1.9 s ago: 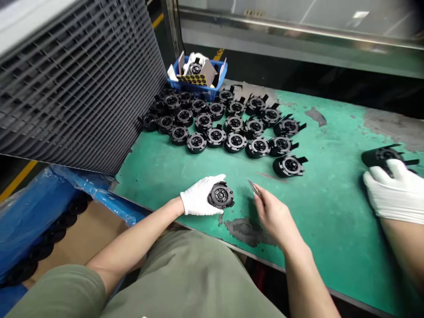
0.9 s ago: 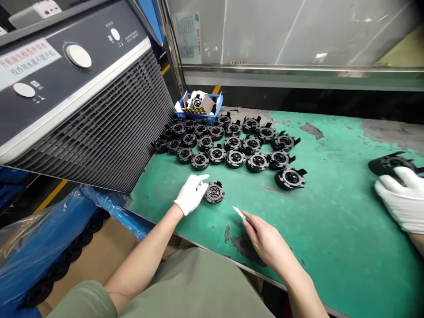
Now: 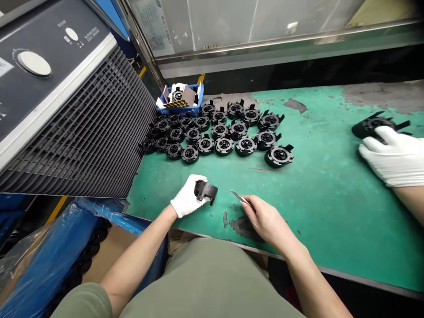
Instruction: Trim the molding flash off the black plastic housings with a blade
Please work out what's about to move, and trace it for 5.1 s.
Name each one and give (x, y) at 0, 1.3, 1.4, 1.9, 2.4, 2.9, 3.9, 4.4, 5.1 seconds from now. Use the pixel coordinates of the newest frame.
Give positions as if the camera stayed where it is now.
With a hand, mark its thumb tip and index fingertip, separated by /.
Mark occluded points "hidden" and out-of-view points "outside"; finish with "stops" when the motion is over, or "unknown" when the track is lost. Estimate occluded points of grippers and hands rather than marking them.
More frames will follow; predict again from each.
round black plastic housing: (206, 191) (218, 185) (219, 185) (219, 185) (216, 188) (219, 186) (221, 188) (220, 189) (209, 200)
left hand: (208, 199)/(204, 180) (221, 188)/(217, 170) (223, 189)/(218, 169) (213, 179)/(218, 172) (207, 190)/(216, 175) (219, 186)/(218, 170) (215, 186)/(221, 173) (216, 186)/(221, 174) (209, 188)/(216, 186)
right hand: (243, 204)/(241, 204) (242, 199)/(237, 191) (243, 199)/(238, 190) (243, 201)/(239, 190) (241, 203)/(236, 194) (242, 202)/(237, 193) (238, 203)/(234, 195) (238, 203)/(234, 195) (243, 208)/(236, 201)

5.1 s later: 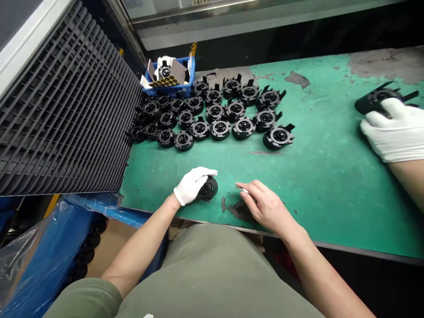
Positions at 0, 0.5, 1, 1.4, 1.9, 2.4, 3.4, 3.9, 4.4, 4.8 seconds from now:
round black plastic housing: (207, 188) (210, 178) (208, 178) (208, 178) (209, 181) (210, 184) (210, 183) (208, 176) (214, 180) (213, 187)
flat metal blade tool: (244, 190) (237, 187) (224, 193) (220, 193) (225, 189) (222, 192) (222, 192) (227, 188) stops
left hand: (207, 176)/(214, 173) (202, 168)/(206, 163) (213, 195)/(210, 164) (210, 193)/(213, 164) (209, 195)/(213, 163) (208, 194)/(214, 169) (209, 195)/(213, 169) (214, 190)/(204, 162) (221, 194)/(207, 167) (215, 198)/(208, 176)
right hand: (243, 194)/(235, 187) (238, 192)/(233, 187) (230, 200)/(225, 189) (236, 207)/(223, 192) (229, 195)/(225, 191) (228, 199)/(227, 198) (226, 197)/(227, 202) (230, 195)/(224, 187) (229, 188)/(224, 189) (228, 188)/(222, 186)

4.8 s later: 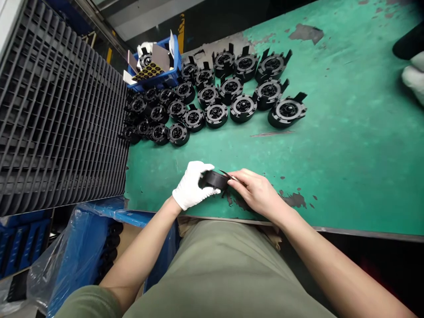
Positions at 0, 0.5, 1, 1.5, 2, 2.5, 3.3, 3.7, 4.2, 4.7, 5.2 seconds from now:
flat metal blade tool: (231, 178) (234, 178) (228, 175) (227, 175) (227, 175) (226, 177) (227, 178) (228, 178) (230, 198) (228, 180) (228, 179)
left hand: (219, 192)/(208, 169) (217, 188)/(215, 169) stops
right hand: (230, 181)/(224, 178) (237, 184)/(234, 178) (237, 180)/(233, 177) (235, 179)/(234, 178) (236, 180)/(234, 179) (239, 182)/(232, 180) (240, 181)/(233, 181) (241, 182)/(235, 182) (241, 197)/(236, 196) (238, 183)/(235, 184) (239, 183)/(235, 183)

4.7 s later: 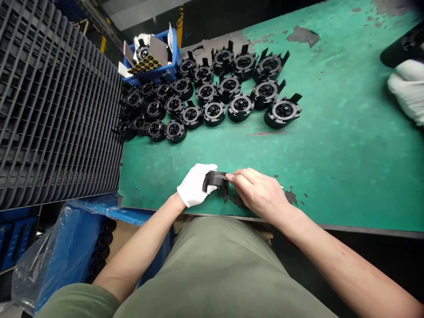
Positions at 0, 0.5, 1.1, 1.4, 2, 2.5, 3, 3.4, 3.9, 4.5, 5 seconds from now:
round black plastic housing: (216, 179) (216, 179) (217, 179) (213, 171) (200, 166) (197, 158) (202, 156) (188, 164) (190, 170) (190, 181) (187, 185)
flat metal blade tool: (225, 178) (225, 177) (234, 181) (248, 166) (254, 164) stops
left hand: (215, 185)/(216, 168) (215, 185)/(215, 167) (216, 185)/(216, 167) (212, 167)/(210, 155) (176, 169)/(176, 163) (173, 171)/(168, 163) (174, 170)/(171, 164) (172, 173)/(168, 165) (201, 182)/(182, 154) (205, 197)/(178, 162) (207, 205)/(176, 166)
right hand: (235, 180)/(231, 181) (236, 181)/(231, 180) (240, 188)/(233, 181) (242, 175)/(237, 159) (202, 176)/(195, 149) (201, 170)/(194, 144) (215, 143)/(193, 148) (190, 173)/(191, 155) (201, 178)/(197, 168) (209, 185)/(197, 182) (212, 180)/(214, 183)

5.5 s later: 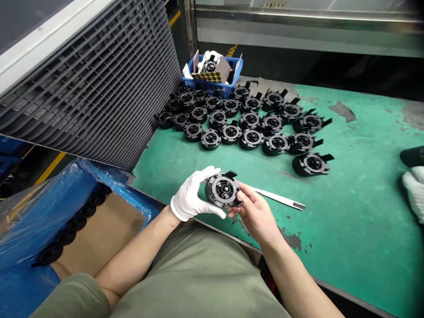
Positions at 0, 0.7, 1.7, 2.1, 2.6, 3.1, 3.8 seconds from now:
round black plastic housing: (223, 191) (217, 188) (221, 189) (244, 172) (279, 168) (271, 158) (232, 191)
left hand: (225, 222)/(215, 170) (230, 199)/(224, 181) (231, 206)/(220, 167) (195, 172)/(198, 177) (200, 171)/(204, 162) (200, 171)/(205, 172) (239, 220)/(234, 166)
right hand: (236, 192)/(226, 182) (216, 214)/(216, 213) (234, 192)/(232, 170) (254, 178)/(265, 162) (259, 177)/(267, 162) (256, 176)/(254, 173) (242, 188)/(235, 192)

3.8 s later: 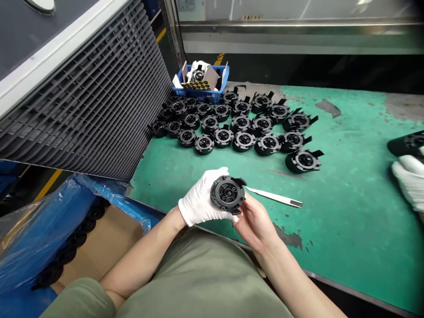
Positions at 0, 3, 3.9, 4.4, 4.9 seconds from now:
flat metal blade tool: (275, 197) (275, 197) (272, 200) (256, 208) (243, 200)
round black plastic housing: (303, 162) (298, 166) (230, 206) (227, 206) (226, 204)
left hand: (237, 223)/(228, 170) (135, 196)/(138, 192) (230, 215)/(228, 177) (223, 207)/(224, 183) (238, 224)/(229, 191)
right hand: (236, 191)/(230, 195) (293, 173)/(290, 171) (270, 203)/(273, 203) (260, 213)/(254, 202) (250, 202)/(245, 197)

